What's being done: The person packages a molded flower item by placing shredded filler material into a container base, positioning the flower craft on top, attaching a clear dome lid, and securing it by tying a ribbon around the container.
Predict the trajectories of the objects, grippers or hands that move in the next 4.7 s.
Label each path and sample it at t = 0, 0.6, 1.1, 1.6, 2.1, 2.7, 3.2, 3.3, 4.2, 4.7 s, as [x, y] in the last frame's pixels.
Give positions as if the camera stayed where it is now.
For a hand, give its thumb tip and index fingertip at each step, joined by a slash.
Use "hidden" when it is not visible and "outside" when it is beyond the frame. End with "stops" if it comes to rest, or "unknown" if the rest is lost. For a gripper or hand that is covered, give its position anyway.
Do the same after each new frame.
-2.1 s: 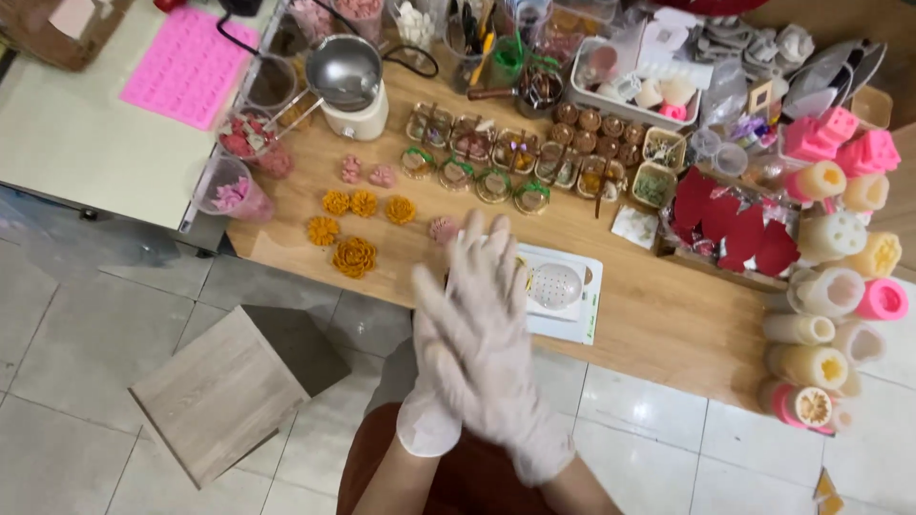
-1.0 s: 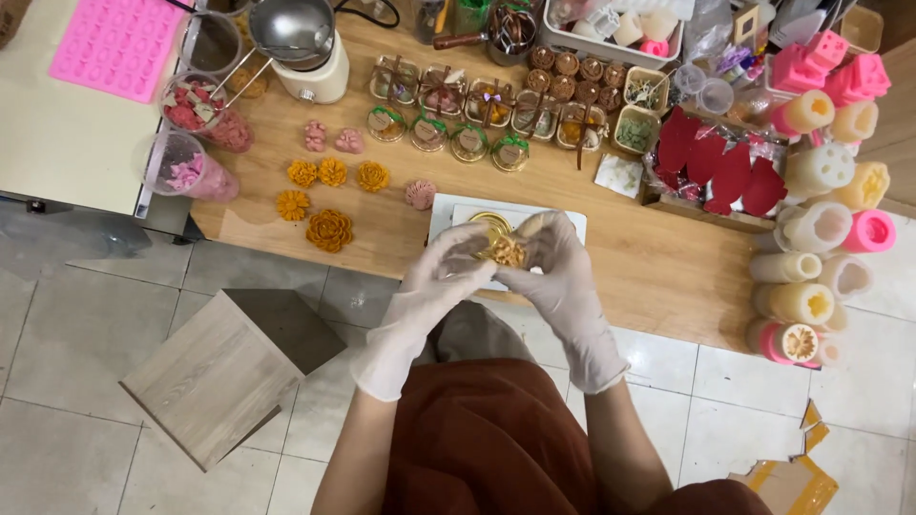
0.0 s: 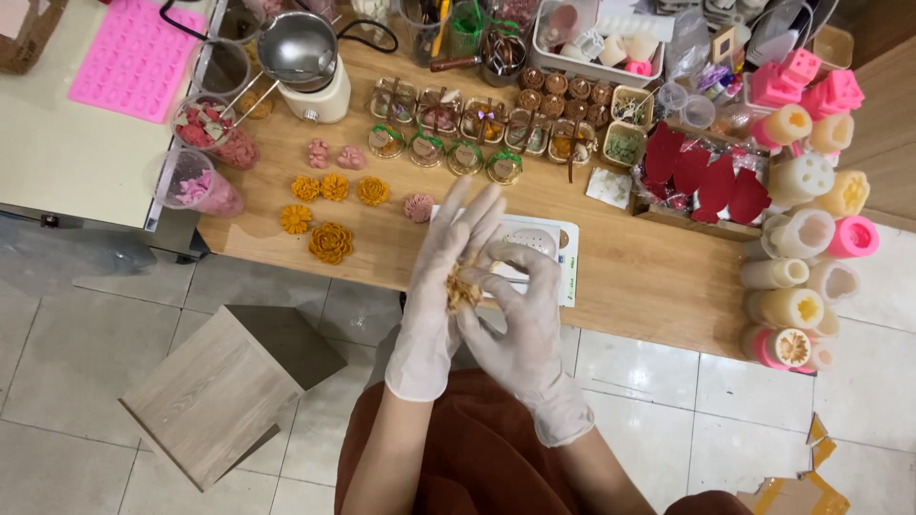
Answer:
tan shredded paper filler: [461, 290] hidden hidden hidden hidden [511, 313] [494, 268] [502, 268] [498, 245] [497, 246]
left hand: [444, 218]/[465, 178] [348, 277]/[415, 187] [350, 298]/[392, 201] [391, 308]/[420, 229] [413, 264]/[480, 234] [500, 304]/[516, 271] [476, 251]/[507, 233] [480, 254]/[508, 242] [486, 246]/[480, 229] [486, 238]/[484, 233]
right hand: [468, 313]/[478, 271] [388, 350]/[391, 264] [380, 361]/[376, 269] [414, 316]/[417, 234] [473, 277]/[477, 208] [535, 234]/[539, 189] [509, 286]/[512, 254] [505, 282]/[508, 255] [514, 247]/[516, 237] [513, 241]/[509, 231]

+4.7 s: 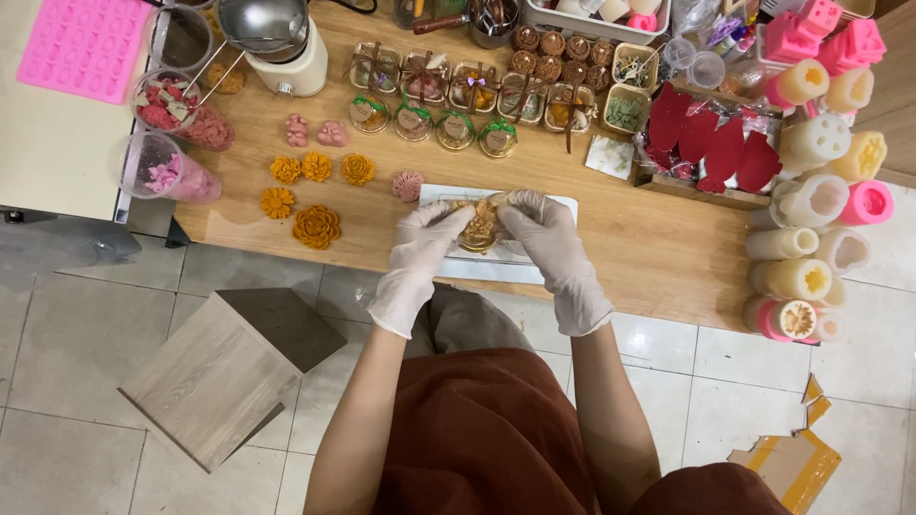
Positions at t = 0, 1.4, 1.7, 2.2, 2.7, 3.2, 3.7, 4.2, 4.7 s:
left hand: [470, 214]/[468, 208] [435, 214]/[434, 194] [457, 237]/[452, 216] [452, 232]/[445, 214] [471, 236]/[466, 218] [475, 230]/[469, 223] [466, 232]/[466, 217] [453, 227]/[449, 214] [449, 235]/[445, 224]
right hand: [499, 216]/[495, 205] [505, 211]/[508, 198] [479, 217]/[483, 205] [483, 203]/[481, 196] [490, 226]/[487, 216] [486, 232]/[483, 215] [485, 233]/[489, 211] [495, 224]/[494, 208] [486, 240]/[490, 227]

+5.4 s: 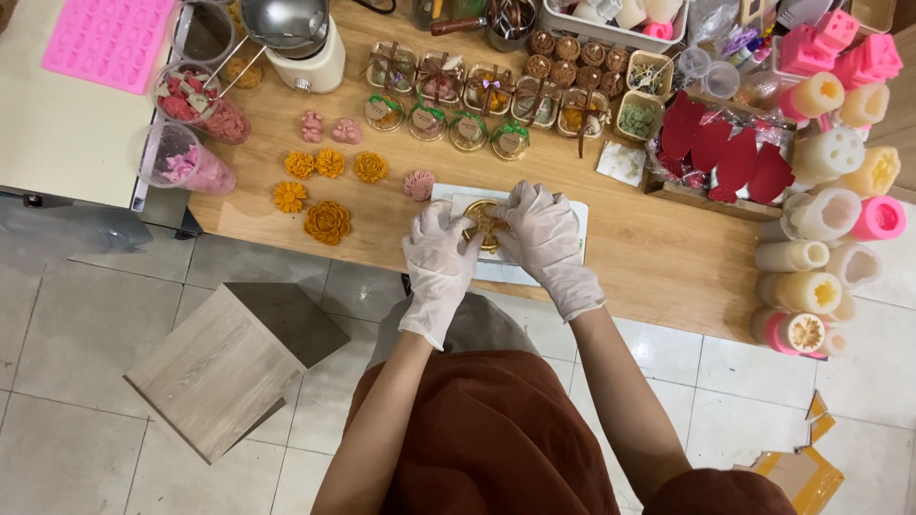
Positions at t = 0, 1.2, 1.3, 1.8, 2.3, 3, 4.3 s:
left hand: [482, 239]/[469, 222] [482, 239]/[477, 218] [477, 235]/[475, 215] [360, 310]/[351, 292] [331, 319]/[301, 305] [329, 210]/[276, 177] [274, 229]/[245, 208]
right hand: [498, 236]/[492, 210] [501, 243]/[491, 215] [504, 237]/[497, 210] [503, 240]/[505, 222] [402, 270]/[398, 260] [370, 316]/[362, 296] [363, 325]/[352, 307]

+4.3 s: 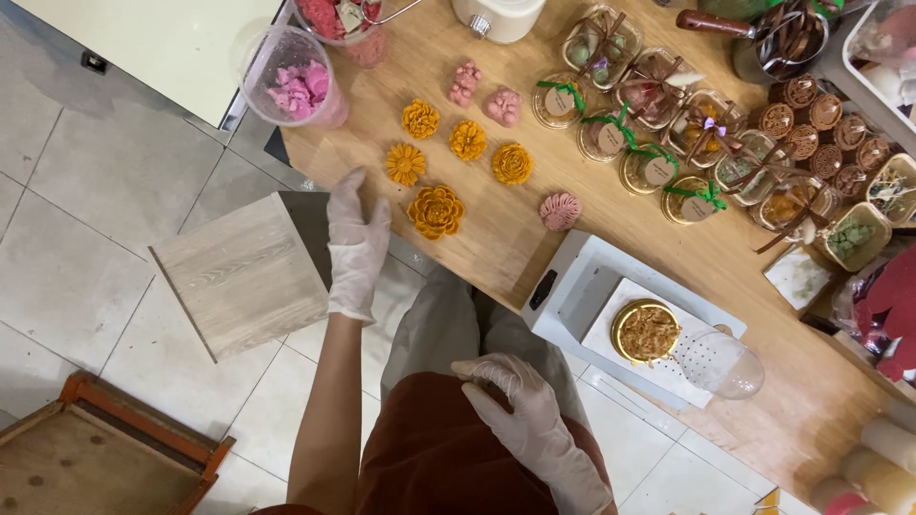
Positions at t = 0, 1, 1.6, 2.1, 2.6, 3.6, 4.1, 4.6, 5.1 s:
orange molded rose flower: [511, 163] [511, 163] [511, 163] [506, 155] [607, 253] [624, 297] [620, 293] [615, 281] [615, 281]
orange molded daisy flower: [405, 164] [511, 196] [496, 199] [487, 183] stops
clear plastic dome lid: [726, 366] [726, 366] [726, 366] [726, 366] [726, 366] [726, 366] [726, 366] [726, 366] [668, 326]
left hand: [384, 202]/[361, 167] [523, 219]/[505, 162] [510, 222]/[496, 167] [517, 180]/[491, 135] [605, 289]/[608, 230] [631, 332]/[650, 283] [628, 332]/[646, 278] [637, 340]/[641, 269] [614, 346]/[610, 264]
right hand: [468, 390]/[463, 366] [474, 411]/[467, 389] [496, 414]/[493, 392] [506, 418]/[502, 393] [504, 432]/[503, 404] [515, 440]/[514, 414] [518, 440]/[516, 417] [690, 368]/[774, 338] [631, 343]/[702, 310]

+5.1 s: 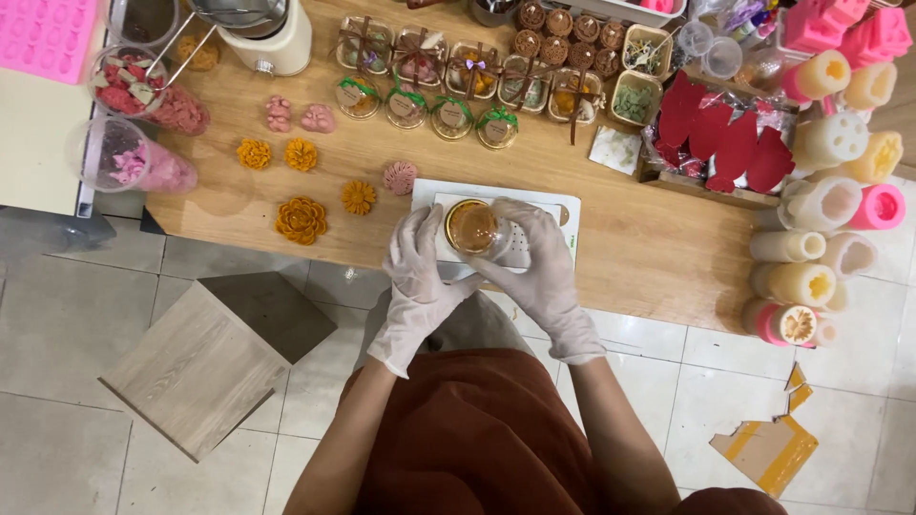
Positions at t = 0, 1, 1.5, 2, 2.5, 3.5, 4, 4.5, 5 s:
clear plastic dome lid: [484, 232] [479, 226] [481, 226] [480, 232] [479, 228] [470, 192] stops
bunch of green ribbons: hidden hidden hidden hidden hidden outside outside outside [434, 4]
left hand: [486, 277]/[436, 208] [483, 278]/[460, 216] [484, 285]/[444, 214] [473, 284]/[443, 222] [473, 286]/[449, 213] [375, 159]/[356, 87] [360, 134]/[344, 69] [348, 111]/[331, 50] [440, 30]/[459, 45]
right hand: [476, 262]/[503, 208] [468, 253]/[491, 197] [469, 257]/[500, 199] [490, 268]/[498, 207] [483, 259]/[503, 208] outside outside outside outside

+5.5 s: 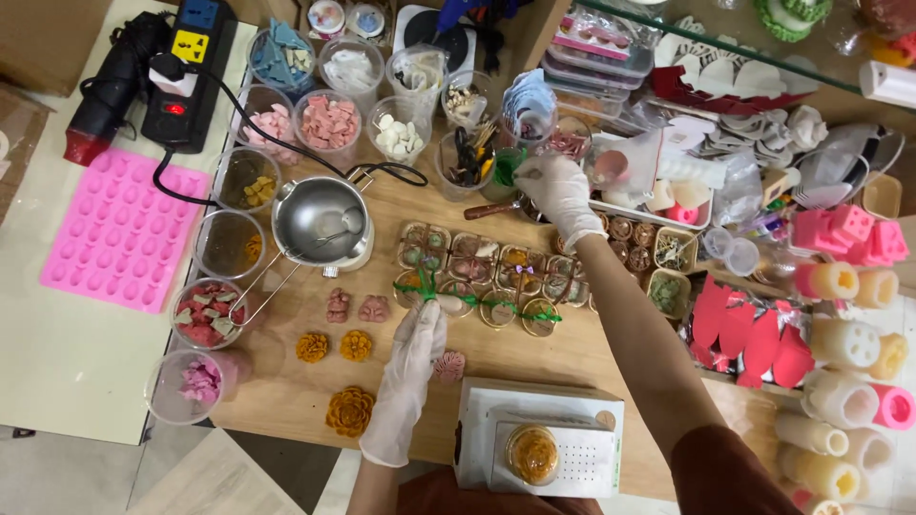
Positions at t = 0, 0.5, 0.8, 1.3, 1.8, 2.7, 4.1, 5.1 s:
bunch of green ribbons: [425, 286] [387, 272] [404, 215] [434, 295] [405, 312] [510, 258] [369, 319] hidden
single green ribbon: hidden hidden hidden [498, 172] [510, 144] [550, 270] [583, 276] [731, 446]
left hand: [431, 304]/[444, 315] [392, 287]/[416, 293] [416, 228]/[451, 211] [430, 277]/[455, 279] [408, 315]/[404, 298] [495, 283]/[520, 286] [390, 299]/[398, 309] [483, 176]/[484, 169]
right hand: [519, 181]/[519, 171] [628, 85]/[618, 86] [609, 172]/[599, 165] [490, 191]/[498, 172] [532, 147]/[531, 146] [567, 247]/[548, 240] [651, 276]/[644, 274] [797, 480]/[788, 475]

